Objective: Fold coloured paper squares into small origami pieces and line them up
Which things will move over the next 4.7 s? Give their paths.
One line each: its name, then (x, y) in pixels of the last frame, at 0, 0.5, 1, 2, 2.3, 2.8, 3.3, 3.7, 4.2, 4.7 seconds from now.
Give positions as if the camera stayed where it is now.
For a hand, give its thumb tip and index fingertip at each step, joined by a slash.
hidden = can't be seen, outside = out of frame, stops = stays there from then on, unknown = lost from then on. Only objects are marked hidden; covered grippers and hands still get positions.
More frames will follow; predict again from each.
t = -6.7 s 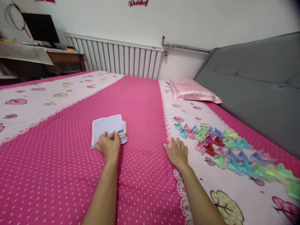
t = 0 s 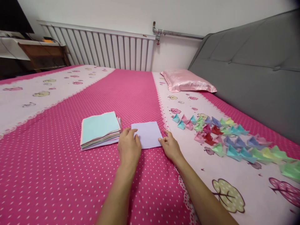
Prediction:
lavender paper square: (147, 135) (154, 142) (151, 138) (151, 141) stops
left hand: (135, 134)/(138, 130) (145, 136)/(146, 131) (152, 143)/(150, 133) unknown
right hand: (161, 137)/(165, 129) (166, 137)/(168, 127) (151, 144)/(151, 132) (156, 138)/(158, 125) (149, 146)/(147, 136) (155, 140)/(158, 131) unknown

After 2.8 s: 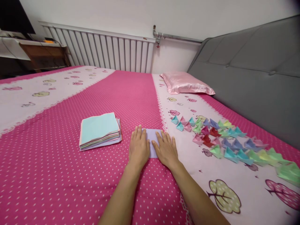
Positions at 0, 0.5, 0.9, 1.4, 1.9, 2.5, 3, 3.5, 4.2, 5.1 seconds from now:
left hand: (147, 140)/(145, 130) (154, 146)/(150, 135) (149, 143)/(142, 133) (150, 143)/(142, 133) unknown

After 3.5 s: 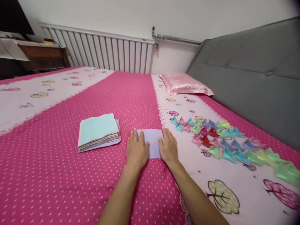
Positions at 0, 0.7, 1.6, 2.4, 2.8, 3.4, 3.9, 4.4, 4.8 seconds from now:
left hand: (147, 141)/(142, 131) (152, 147)/(149, 136) (138, 133)/(139, 130) (151, 146)/(151, 135) (151, 146)/(149, 136) (149, 144)/(142, 134) (139, 137)/(139, 134) (144, 135)/(142, 132) (148, 135)/(150, 133)
right hand: (160, 138)/(164, 129) (152, 142)/(151, 134) (163, 139)/(167, 132) (150, 145)/(152, 134) (151, 144)/(156, 134) unknown

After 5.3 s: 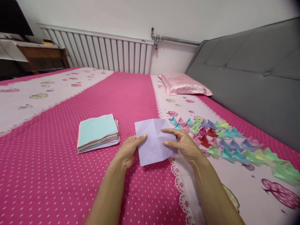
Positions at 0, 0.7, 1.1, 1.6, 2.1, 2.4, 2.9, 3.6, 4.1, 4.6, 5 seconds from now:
lavender paper square: (155, 141) (155, 134) (156, 133) (155, 138) (156, 134) (155, 133) (154, 134) (140, 133) (150, 144) (153, 131) (155, 131)
left hand: (149, 136)/(152, 134) (147, 137)/(147, 129) (147, 136)/(149, 133) (149, 137)/(150, 134) (144, 132)/(143, 130) (140, 129)/(141, 130) (138, 127)/(137, 127) (134, 131)/(138, 126) (144, 135)/(149, 131) (145, 129)/(155, 128) (154, 136)/(159, 134)
right hand: (164, 143)/(162, 130) (164, 138)/(163, 130) (165, 134)/(163, 132) (160, 136)/(158, 135) (171, 130)/(169, 129) (173, 128)/(172, 128) (173, 128)/(172, 127) (150, 150)/(145, 149) (157, 141)/(151, 140) (157, 137)/(155, 132) (157, 137)/(154, 132)

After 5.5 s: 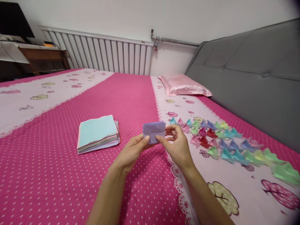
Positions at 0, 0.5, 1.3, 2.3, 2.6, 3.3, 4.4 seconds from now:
lavender paper square: (154, 133) (161, 142) (160, 145) (161, 144) (162, 143) (157, 133) (145, 132)
left hand: (153, 136)/(160, 135) (158, 144)/(165, 146) (156, 139)/(157, 146) (154, 136)/(154, 141) (162, 150)/(157, 155) (159, 148)/(154, 147) (143, 130)/(146, 125)
right hand: (158, 136)/(164, 128) (160, 136)/(159, 137) (160, 136)/(159, 135) (166, 131)/(163, 133) (168, 130)/(165, 134) (165, 131)/(166, 121) (164, 137)/(159, 136)

